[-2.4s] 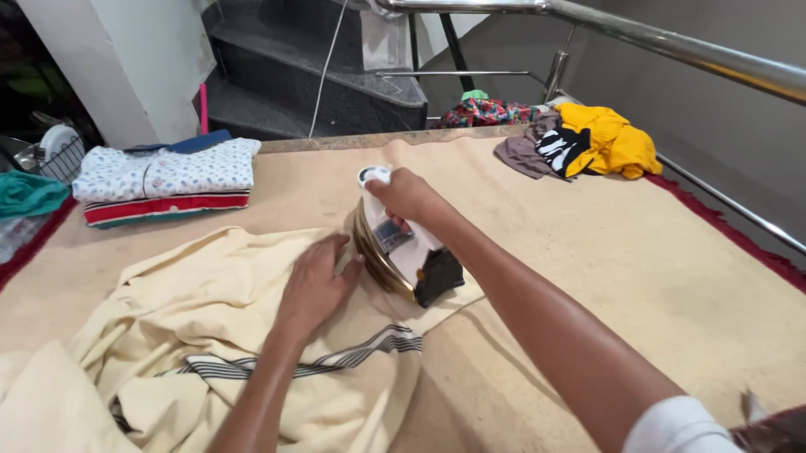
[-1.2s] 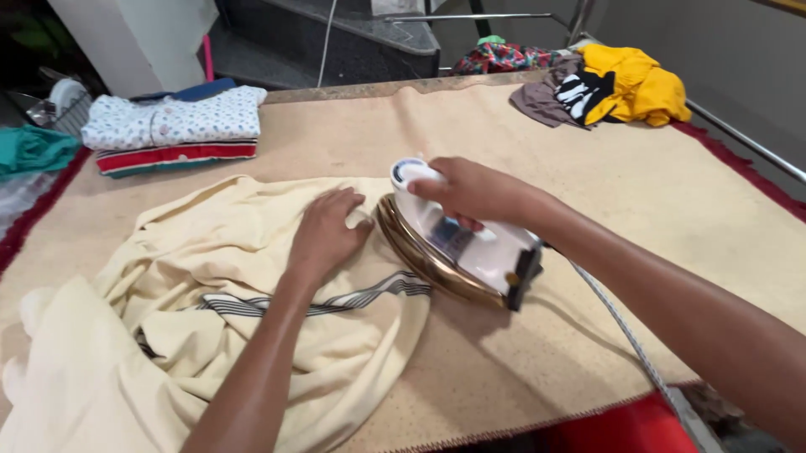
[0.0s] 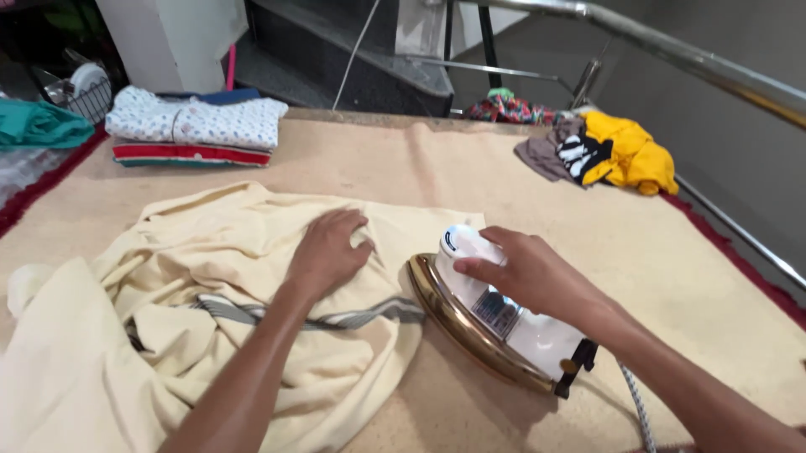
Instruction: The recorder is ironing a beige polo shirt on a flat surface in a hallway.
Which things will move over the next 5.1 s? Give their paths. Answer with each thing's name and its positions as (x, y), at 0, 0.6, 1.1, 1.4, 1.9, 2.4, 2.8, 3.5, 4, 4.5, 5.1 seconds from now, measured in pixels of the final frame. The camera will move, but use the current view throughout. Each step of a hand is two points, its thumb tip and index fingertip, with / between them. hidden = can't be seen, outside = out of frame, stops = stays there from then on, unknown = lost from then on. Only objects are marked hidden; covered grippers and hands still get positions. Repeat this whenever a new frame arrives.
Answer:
white and gold iron: (501, 321) (425, 228) (515, 296) (497, 210) (509, 321) (458, 193) (503, 281) (462, 210) (476, 291) (421, 208) (505, 278)
left hand: (369, 242)/(362, 221) (387, 238)/(366, 206) (396, 254)/(374, 214) (401, 249)/(376, 213) (397, 252)/(373, 214) (400, 245)/(377, 210) (397, 250)/(374, 213) (395, 256)/(369, 214) (371, 250)/(361, 219) (382, 249)/(364, 213) (375, 259)/(359, 219)
right hand: (459, 260)/(481, 236) (390, 174)/(417, 181) (486, 239)/(520, 247) (478, 155)/(501, 177) (463, 265)/(493, 250) (431, 153)/(458, 158) (472, 244)/(482, 218) (426, 178)/(459, 157) (430, 272)/(449, 230) (387, 177)/(418, 159) (463, 241)/(494, 210)

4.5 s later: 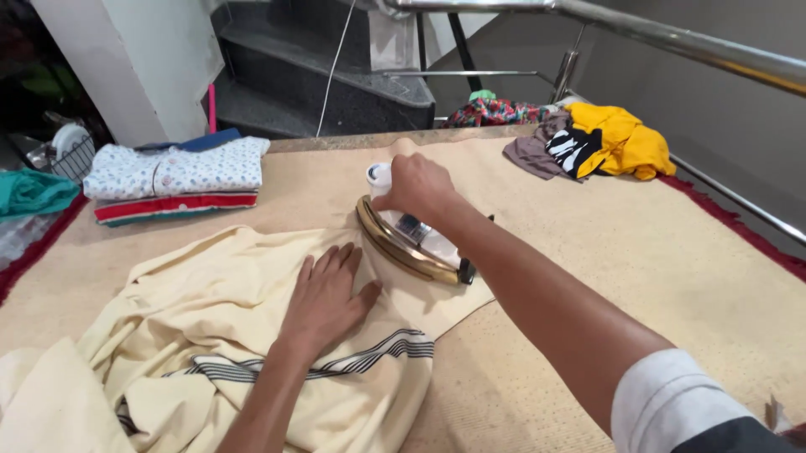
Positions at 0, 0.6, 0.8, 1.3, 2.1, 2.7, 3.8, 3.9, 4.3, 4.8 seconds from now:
white and gold iron: (413, 235) (508, 303) (507, 240) (518, 299) (498, 317) (495, 321) (452, 271) (449, 267) (438, 245) (494, 258)
left hand: (376, 285)/(353, 248) (370, 296)/(348, 255) (370, 289)/(350, 247) (367, 294)/(349, 253) (368, 299)/(351, 258) (369, 295)/(353, 256) (369, 299)/(351, 257) (370, 299)/(351, 258) (367, 298)/(351, 258) (355, 280)/(344, 253)
right hand: (374, 207)/(403, 184) (460, 270)/(489, 232) (471, 209)/(506, 194) (473, 276)/(488, 235) (459, 309)/(466, 256) (469, 325)/(468, 269) (399, 239)/(438, 213) (395, 242)/(429, 213) (390, 229)/(419, 200) (445, 215)/(481, 199)

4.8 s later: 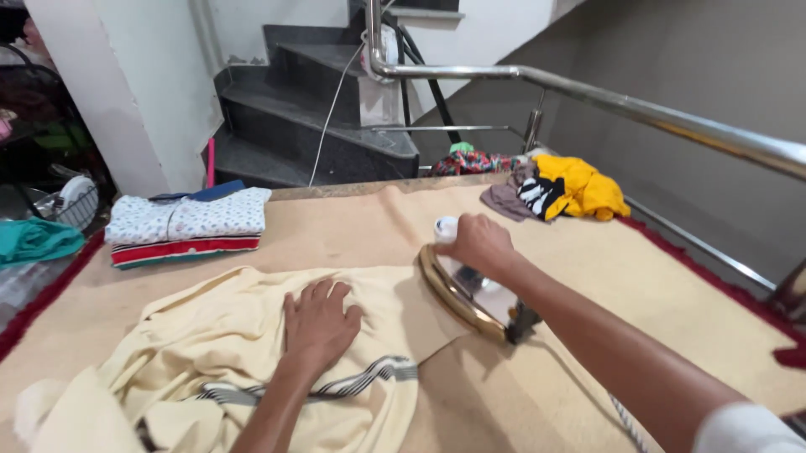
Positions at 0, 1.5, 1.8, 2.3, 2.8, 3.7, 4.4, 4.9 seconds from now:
white and gold iron: (479, 289) (414, 261) (408, 258) (493, 296) (577, 301) stops
beige polo shirt with stripes: (239, 371) (239, 371) (239, 371) (239, 371) (272, 350) (257, 281) (299, 289) (298, 320)
left hand: (355, 310)/(345, 288) (284, 255)/(270, 233) (289, 256)/(276, 236) (389, 318)/(370, 287) (299, 293)/(281, 271) (206, 224)/(201, 219) (303, 365)/(312, 348) (400, 327)/(383, 313)
right hand: (433, 252)/(465, 237) (374, 255)/(399, 233) (367, 238)/(394, 225) (450, 263)/(480, 247) (436, 281)/(433, 252) (376, 234)/(383, 241) (472, 319)/(464, 311) (417, 298)/(419, 281)

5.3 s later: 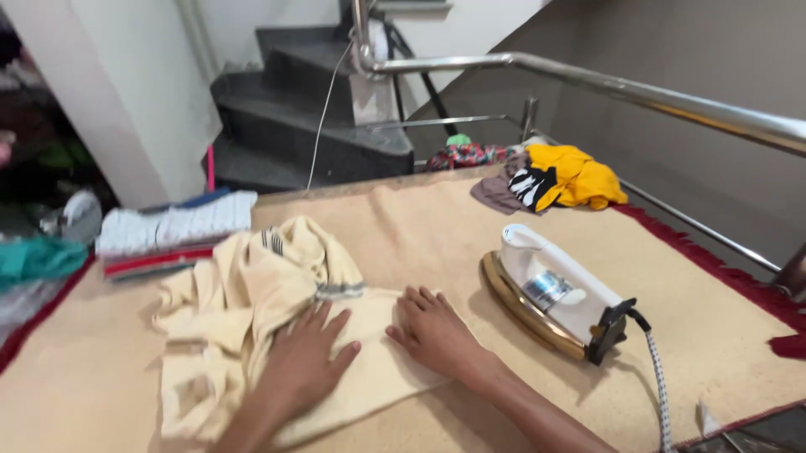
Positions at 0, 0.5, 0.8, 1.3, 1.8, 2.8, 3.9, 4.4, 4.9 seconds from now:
white and gold iron: (552, 296) (550, 292) (517, 305) (481, 335) (445, 302) (419, 403) (386, 371) (386, 357) (468, 334)
left hand: (359, 350)/(348, 312) (474, 332)/(442, 292) (418, 343)/(402, 306) (379, 361)/(356, 319) (371, 366)/(348, 324) (339, 340)/(335, 320) (331, 330)/(337, 323) (330, 335)/(332, 323) (418, 336)/(409, 297)
right hand: (394, 328)/(407, 297) (509, 239)/(541, 265) (481, 248)/(503, 273) (440, 269)/(467, 296) (411, 241)/(434, 267) (378, 316)/(400, 345) (347, 287)/(371, 320) (343, 282)/(367, 308) (426, 266)/(457, 289)

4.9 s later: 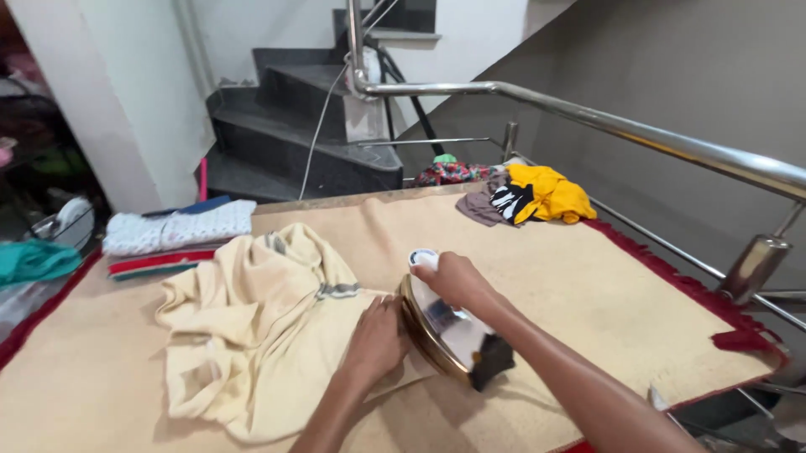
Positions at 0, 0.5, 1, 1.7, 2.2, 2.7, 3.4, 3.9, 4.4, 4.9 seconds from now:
white and gold iron: (451, 327) (472, 340) (461, 346) (426, 344) (391, 341) (361, 351) (420, 301) (408, 302) (433, 332) (443, 329)
left hand: (406, 333)/(399, 298) (411, 325)/(400, 300) (393, 337)/(396, 310) (343, 320)/(336, 303) (325, 312)/(330, 303) (311, 309)/(315, 289) (363, 347)/(347, 315) (360, 350)/(349, 314) stops
right hand: (414, 269)/(442, 291) (433, 282)/(462, 303) (416, 301)/(447, 308) (382, 308)/(410, 311) (347, 290)/(376, 307) (320, 293)/(338, 313) (379, 257)/(410, 271) (369, 262)/(394, 259) (388, 303)/(415, 296) (405, 304)/(427, 285)

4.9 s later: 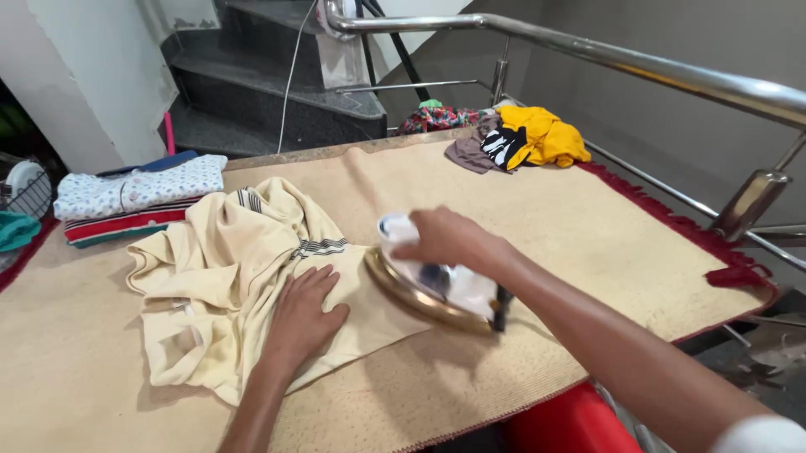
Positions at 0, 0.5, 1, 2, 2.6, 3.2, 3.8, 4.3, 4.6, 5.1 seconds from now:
white and gold iron: (437, 281) (399, 250) (424, 312) (398, 261) (418, 309) (412, 285) (363, 305) (457, 303) (391, 324) (464, 308)
left hand: (345, 308)/(334, 275) (343, 306)/(332, 271) (337, 308)/(327, 276) (335, 304)/(323, 264) (333, 305)/(324, 270) (333, 327)/(323, 293) (301, 378)/(299, 375) (306, 376)/(303, 376) (305, 381)/(305, 378) (303, 379)/(296, 383)
right hand: (395, 256)/(418, 234) (358, 234)/(384, 210) (380, 300)/(405, 258) (357, 250)/(385, 218) (375, 302)/(398, 258) (369, 279)/(387, 238) (322, 312)/(327, 271) (433, 312)/(423, 264) (359, 332)/(360, 283) (435, 311)/(431, 259)

